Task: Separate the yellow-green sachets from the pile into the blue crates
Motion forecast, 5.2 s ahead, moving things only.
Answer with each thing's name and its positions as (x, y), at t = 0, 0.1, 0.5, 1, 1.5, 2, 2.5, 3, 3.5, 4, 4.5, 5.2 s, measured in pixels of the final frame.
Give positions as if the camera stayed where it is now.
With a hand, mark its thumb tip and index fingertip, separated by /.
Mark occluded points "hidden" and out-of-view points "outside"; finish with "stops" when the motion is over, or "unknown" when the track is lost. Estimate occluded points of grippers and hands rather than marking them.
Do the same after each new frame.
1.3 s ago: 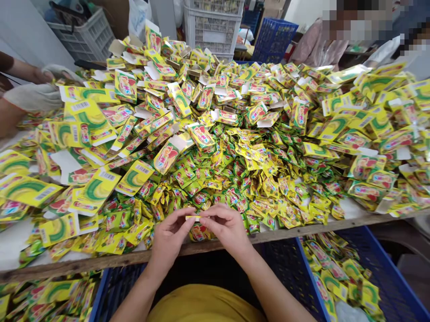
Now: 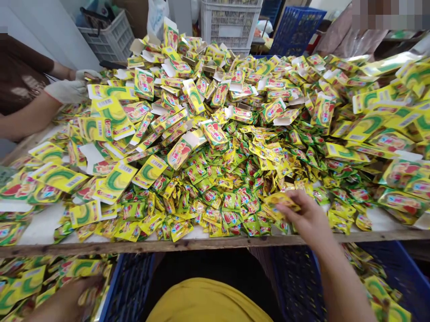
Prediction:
yellow-green carton: (181, 152) (181, 152) (181, 152) (180, 150) (205, 201) (200, 206) (217, 210) (210, 216) (206, 220) (206, 224) (205, 224) (197, 225)
small yellow sachet: (281, 201) (255, 206) (233, 199) (233, 200) (229, 205) (238, 200) (231, 199) hidden hidden hidden hidden hidden
left hand: (101, 294)/(108, 283) (111, 289)/(118, 281) (176, 176)/(180, 175) (188, 165)/(174, 140) (204, 212)/(200, 190) (201, 218)/(195, 192) (216, 220)/(211, 193) (217, 220)/(216, 210) (212, 224)/(212, 212) (198, 216)/(199, 209) (200, 222)/(203, 218) (188, 225)/(191, 209)
right hand: (275, 203)/(279, 199) (255, 207)/(256, 202) (233, 202)/(230, 193) (234, 199)/(240, 194) (227, 208)/(231, 203) (239, 197)/(237, 196) (229, 199)/(233, 210) (217, 207)/(208, 203) (207, 225)/(206, 219) (205, 216)/(202, 211) (208, 220)/(207, 221) (246, 216)/(235, 208)

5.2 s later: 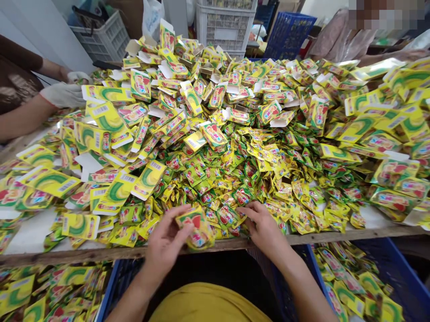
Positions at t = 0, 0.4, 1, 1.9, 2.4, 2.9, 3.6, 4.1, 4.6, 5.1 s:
yellow-green carton: (197, 228) (94, 302) hidden hidden hidden hidden hidden hidden hidden hidden
yellow-green carton: (148, 179) (148, 179) (148, 179) (184, 205) (208, 215) (216, 219) (222, 226) (214, 226) (220, 224) (219, 225)
small yellow sachet: hidden hidden hidden (243, 205) (240, 205) (222, 213) hidden hidden hidden hidden
left hand: (187, 228)/(190, 212) (93, 300)/(95, 286) (148, 213)/(150, 210) (177, 221)/(177, 212) (206, 225)/(211, 208) (223, 229)/(222, 211) (220, 230)/(223, 222) (213, 227)/(217, 220) (212, 214)/(213, 207) (216, 218)/(220, 216)
right hand: (246, 218)/(235, 210) (251, 214)/(247, 216) unknown

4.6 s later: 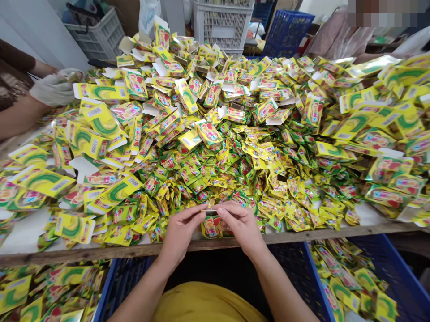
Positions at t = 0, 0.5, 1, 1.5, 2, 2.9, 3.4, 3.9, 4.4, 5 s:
left hand: (206, 213)/(208, 206) (210, 216)/(215, 214) (211, 232)/(214, 219) (213, 229)/(213, 214) (215, 231)/(215, 210) (209, 225)/(216, 219) (215, 232)/(223, 223) (86, 295)/(85, 287) (194, 219)/(200, 219) (143, 169)/(141, 160)
right hand: (218, 211)/(213, 210) (217, 215)/(217, 213) (221, 228)/(215, 223) (220, 225)/(218, 221) (221, 215)/(220, 219) (221, 226)/(214, 222) (227, 228)/(220, 228) (244, 206)/(232, 192) (220, 200)/(230, 201) (220, 195)/(233, 190)

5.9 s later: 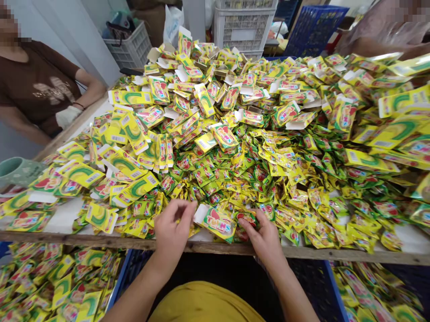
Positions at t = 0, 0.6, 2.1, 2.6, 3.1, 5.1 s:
small green-yellow sachet: (247, 219) (255, 210) hidden hidden hidden hidden
left hand: (197, 206)/(197, 212) (212, 221)/(204, 206) (221, 228)/(223, 219) (211, 222)/(220, 217) (209, 220)/(211, 212) (217, 269)/(223, 270)
right hand: (241, 217)/(243, 214) (248, 206)/(248, 204) (223, 220)/(216, 215) (227, 222)/(227, 219) (218, 219)/(215, 215) (274, 227)/(268, 220)

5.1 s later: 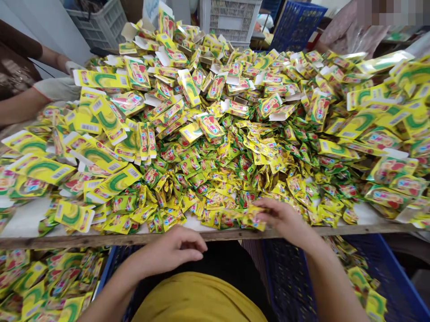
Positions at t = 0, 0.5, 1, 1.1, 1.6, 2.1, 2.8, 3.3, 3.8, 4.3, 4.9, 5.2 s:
yellow-green carton: (144, 142) (144, 142) (144, 140) (136, 137) (219, 202) (211, 202) (213, 215) (212, 215) (206, 218) (204, 217) (191, 219) hidden
small yellow sachet: (254, 217) (249, 221) (248, 220) (253, 217) (236, 199) (219, 199) hidden hidden hidden hidden hidden hidden
left hand: (204, 254)/(210, 254) (188, 211)/(193, 212) (146, 155)/(140, 135) (139, 151)/(133, 135) (227, 215)/(222, 184) (217, 211)/(210, 181) (216, 224)/(218, 211) (211, 220)/(216, 211) (196, 206)/(198, 200) (202, 210)/(202, 208) (181, 217)/(186, 205) unknown
right hand: (258, 212)/(252, 206) (246, 220)/(243, 218) (249, 222)/(244, 221) (249, 218)/(248, 215) (233, 198)/(234, 191) (220, 203)/(214, 200) (220, 221)/(207, 213) (220, 213)/(215, 206) (208, 205)/(203, 202) (207, 207)/(207, 206) (244, 201)/(237, 194) (248, 207)/(248, 204)

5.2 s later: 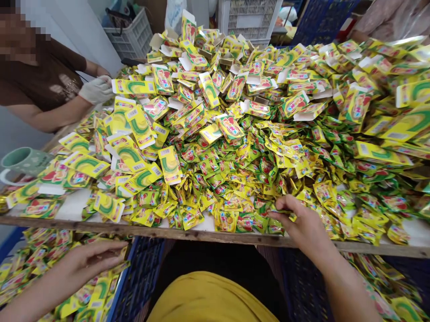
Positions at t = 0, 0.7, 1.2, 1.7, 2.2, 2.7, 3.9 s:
yellow-green carton: (170, 165) (169, 161) (226, 212) (221, 212) (219, 219) (214, 215) (218, 216)
small green-yellow sachet: (281, 212) (221, 218) (237, 202) hidden hidden hidden hidden
right hand: (268, 210)/(268, 208) (232, 226)/(219, 221) (240, 204)/(238, 197) (229, 205)/(221, 202) (222, 215)/(223, 212) (217, 205)/(214, 202) (221, 217)/(215, 214)

